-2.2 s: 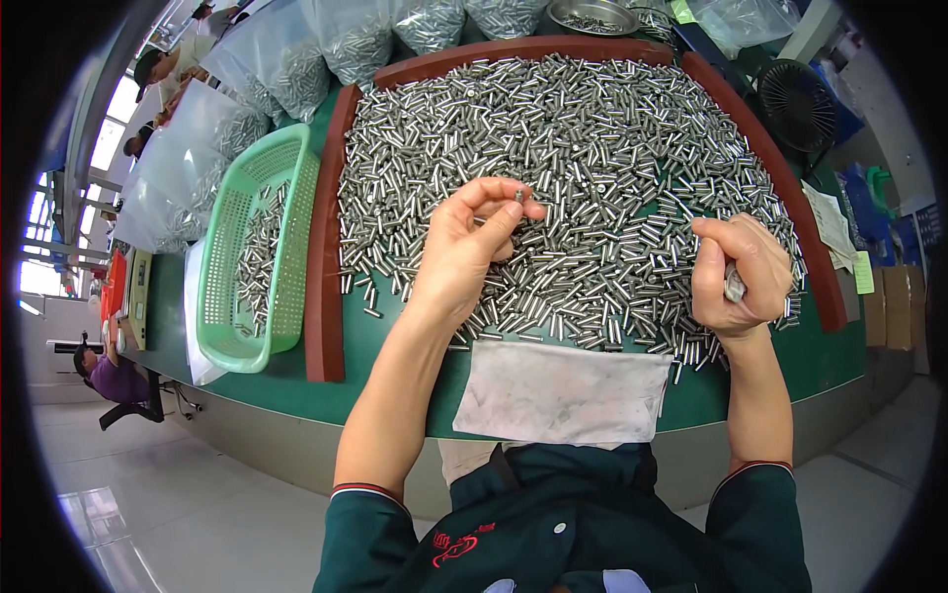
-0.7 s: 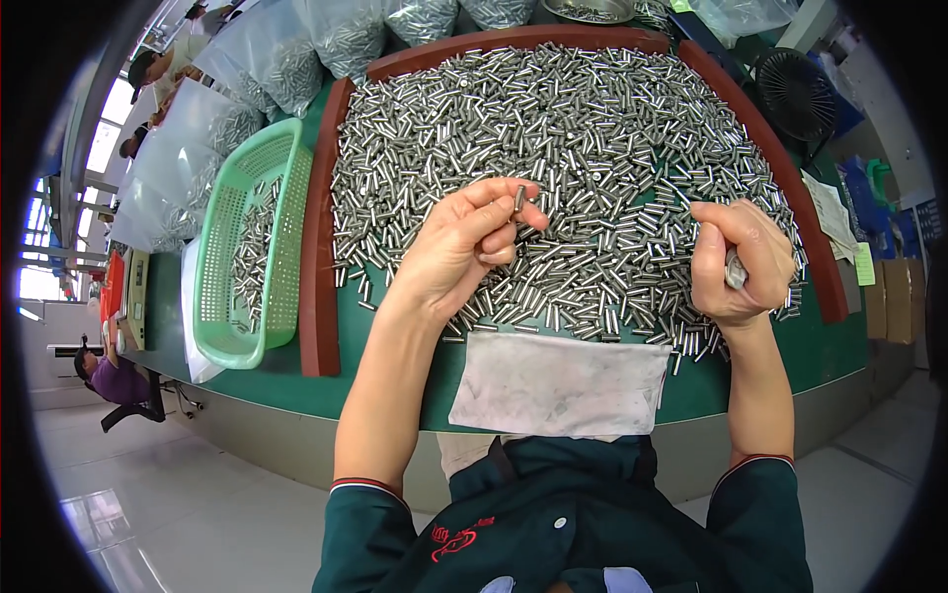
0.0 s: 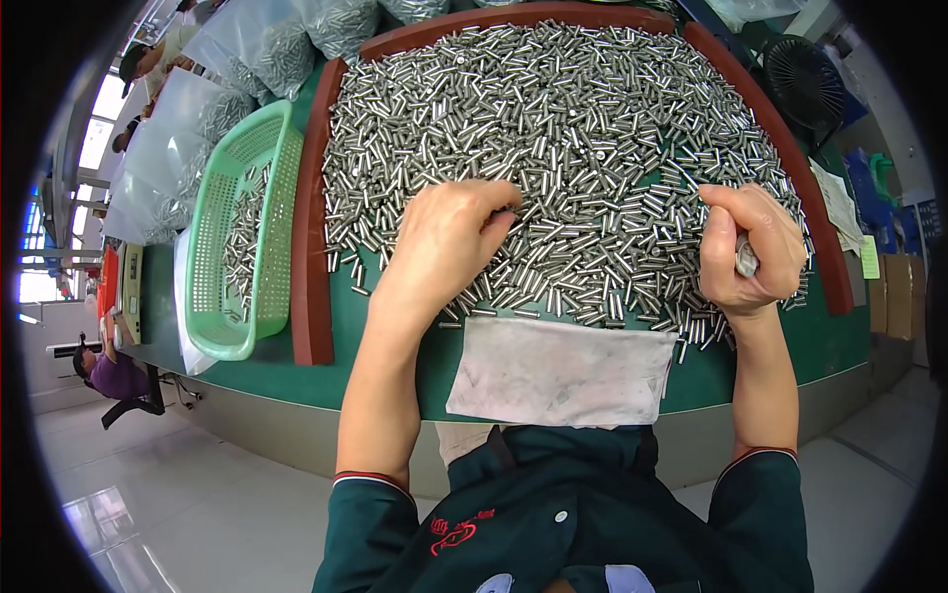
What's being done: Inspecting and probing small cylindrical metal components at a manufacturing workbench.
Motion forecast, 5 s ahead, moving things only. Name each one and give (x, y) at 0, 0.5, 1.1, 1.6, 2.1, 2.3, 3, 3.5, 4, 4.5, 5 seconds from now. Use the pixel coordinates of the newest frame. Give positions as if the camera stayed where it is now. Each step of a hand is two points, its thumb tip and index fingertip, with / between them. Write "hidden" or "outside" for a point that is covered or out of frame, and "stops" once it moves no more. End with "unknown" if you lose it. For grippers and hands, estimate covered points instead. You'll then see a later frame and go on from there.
small steel pin: hidden (500, 165) (463, 206) hidden hidden hidden hidden hidden hidden hidden hidden
small steel pin: hidden hidden hidden hidden hidden (509, 166) (526, 179) hidden hidden hidden hidden
left hand: (503, 216)/(507, 199) (498, 173)/(504, 158) (469, 164)/(485, 174) (520, 219)/(526, 206) (521, 185)/(525, 190) (482, 157)/(499, 159) (524, 195)/(520, 181) (540, 207)/(536, 201) (545, 214)/(544, 199) (552, 211)/(558, 200) (522, 187)/(523, 175)

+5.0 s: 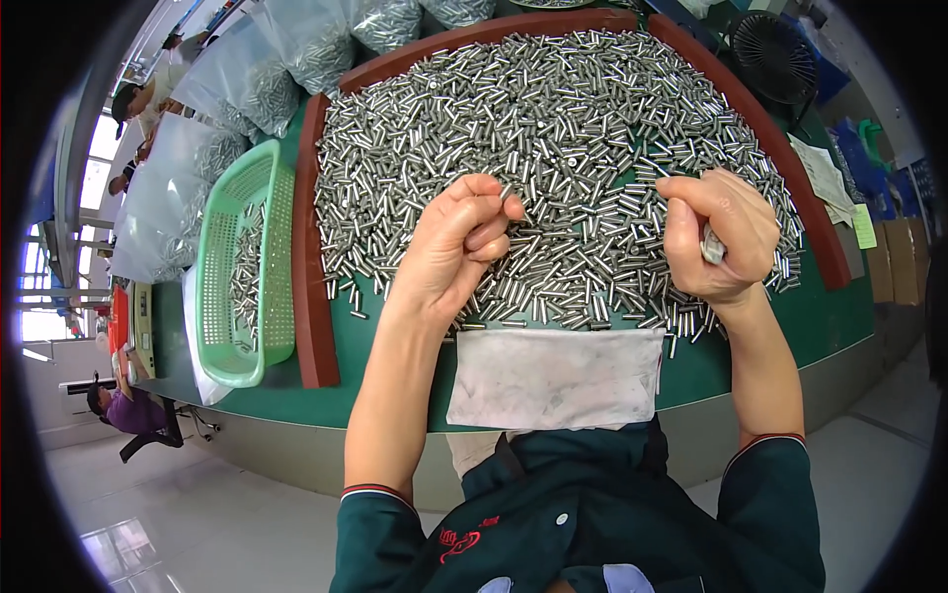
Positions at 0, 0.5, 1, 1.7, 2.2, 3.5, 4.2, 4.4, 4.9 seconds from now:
small steel pin: hidden hidden hidden hidden hidden hidden (506, 181) (490, 194) hidden
left hand: (494, 202)/(493, 191) (493, 190)/(514, 183) (485, 199)/(485, 202) (492, 194)/(498, 189) (460, 170)/(490, 196) (529, 195)/(519, 194) (493, 182)/(511, 178) (466, 168)/(494, 181) (528, 180)/(524, 161)

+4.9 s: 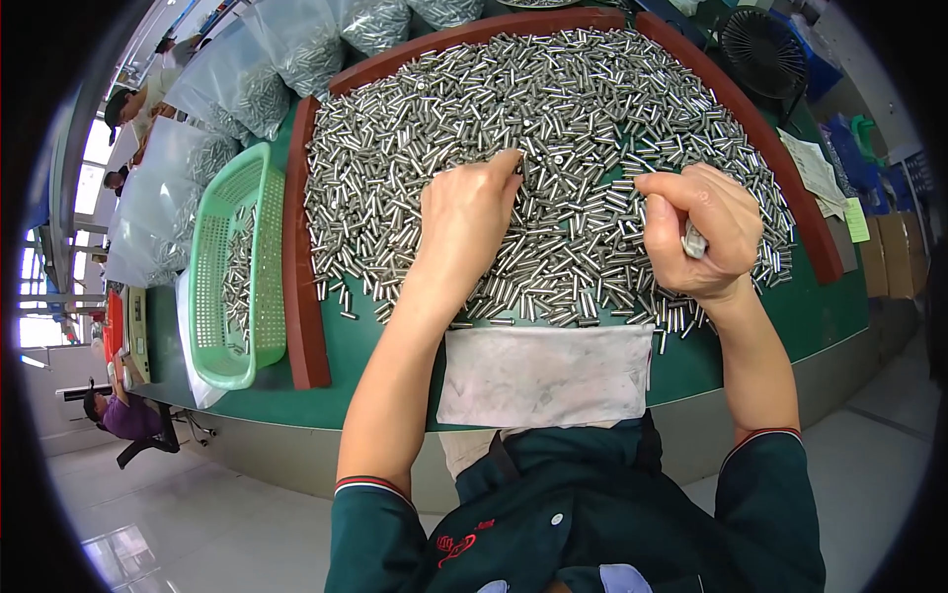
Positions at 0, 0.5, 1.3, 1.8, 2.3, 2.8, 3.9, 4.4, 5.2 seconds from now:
left hand: (514, 178)/(510, 159) (510, 167)/(501, 166) (483, 164)/(498, 153) (517, 167)/(524, 146) (495, 158)/(494, 171) (488, 166)/(505, 160) (426, 188)/(417, 183) (450, 178)/(447, 174) (440, 178)/(451, 157)

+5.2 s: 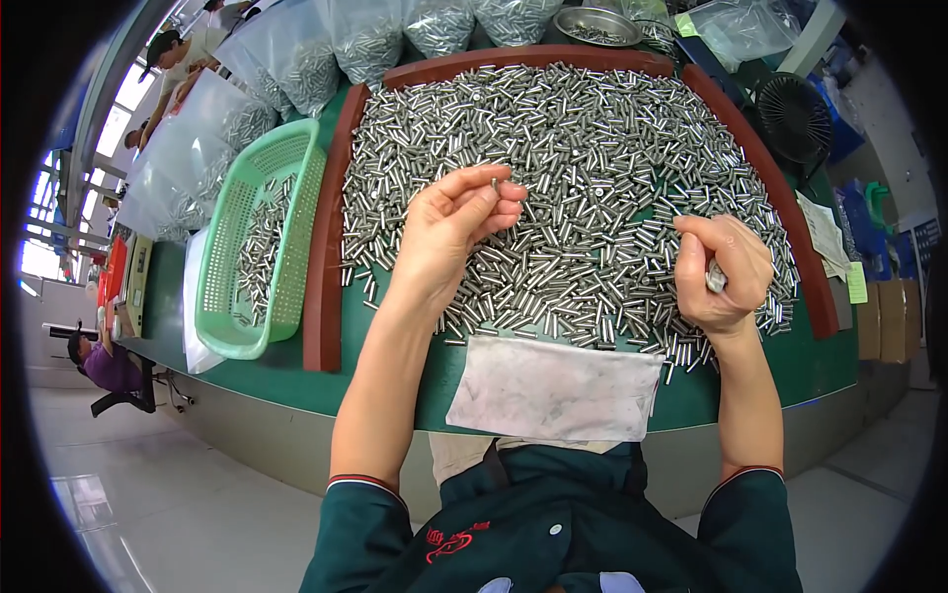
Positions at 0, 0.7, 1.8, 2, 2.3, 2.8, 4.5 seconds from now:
left hand: (490, 191)/(502, 173) (511, 206)/(512, 198) (504, 190)/(523, 185) (502, 189)/(524, 189) (518, 193)/(514, 205) (521, 202)/(520, 194) (543, 206)/(541, 200)

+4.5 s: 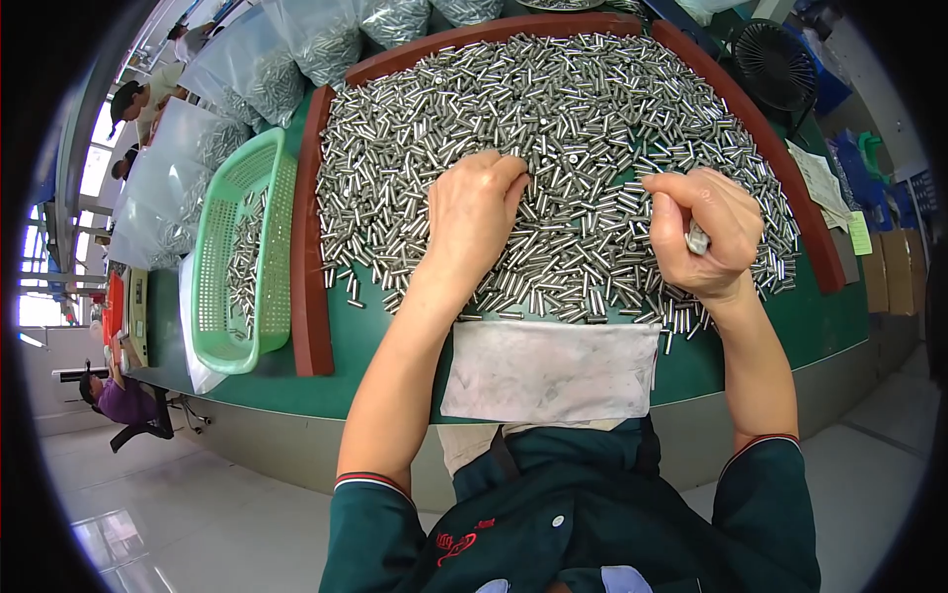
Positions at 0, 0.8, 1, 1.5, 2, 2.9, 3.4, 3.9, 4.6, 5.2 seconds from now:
left hand: (516, 180)/(513, 174) (458, 162)/(464, 158) (459, 166)/(473, 157) (434, 154)/(444, 167) (480, 162)/(474, 167) (460, 164)/(484, 148) (507, 205)/(505, 186) (473, 161)/(480, 174) (471, 169)/(491, 165) (506, 195)/(498, 191)

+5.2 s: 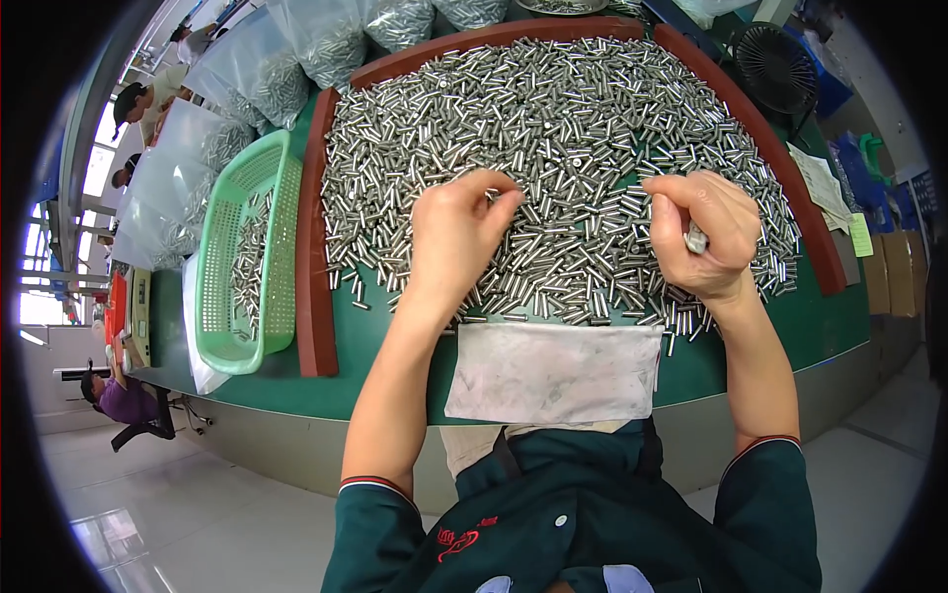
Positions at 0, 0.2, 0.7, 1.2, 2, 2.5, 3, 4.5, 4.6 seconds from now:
small steel pin: hidden hidden (484, 173) (471, 168) (470, 179) (474, 182) (450, 185) hidden hidden
left hand: (509, 198)/(501, 194) (509, 200)/(503, 194) (474, 172)/(491, 151) (453, 163)/(466, 178) (456, 160)/(486, 164) (458, 163)/(480, 174) (446, 163)/(463, 171) (526, 189)/(513, 183) (524, 183)/(516, 183)

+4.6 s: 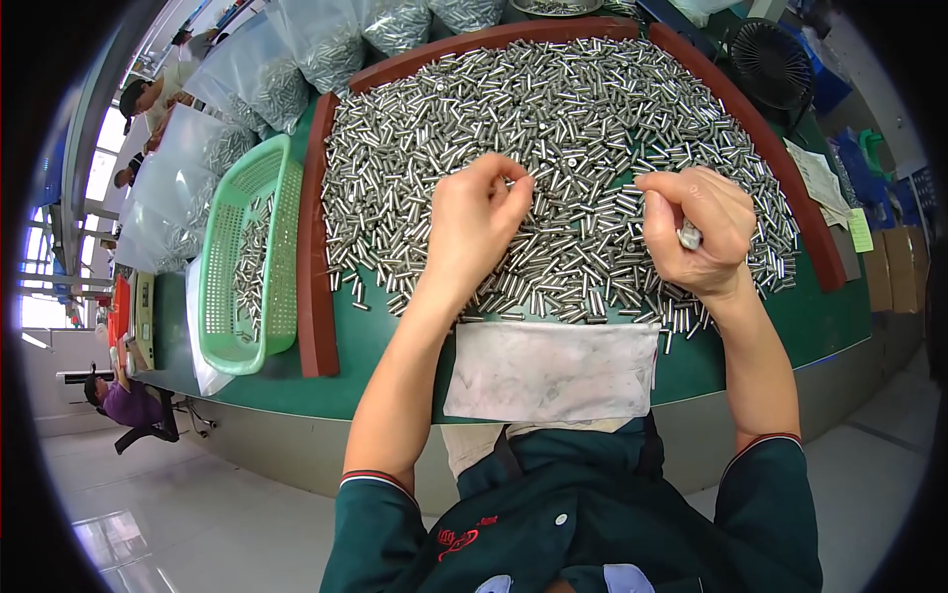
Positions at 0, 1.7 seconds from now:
left hand: (521, 183)/(513, 183) (543, 188)/(539, 180)

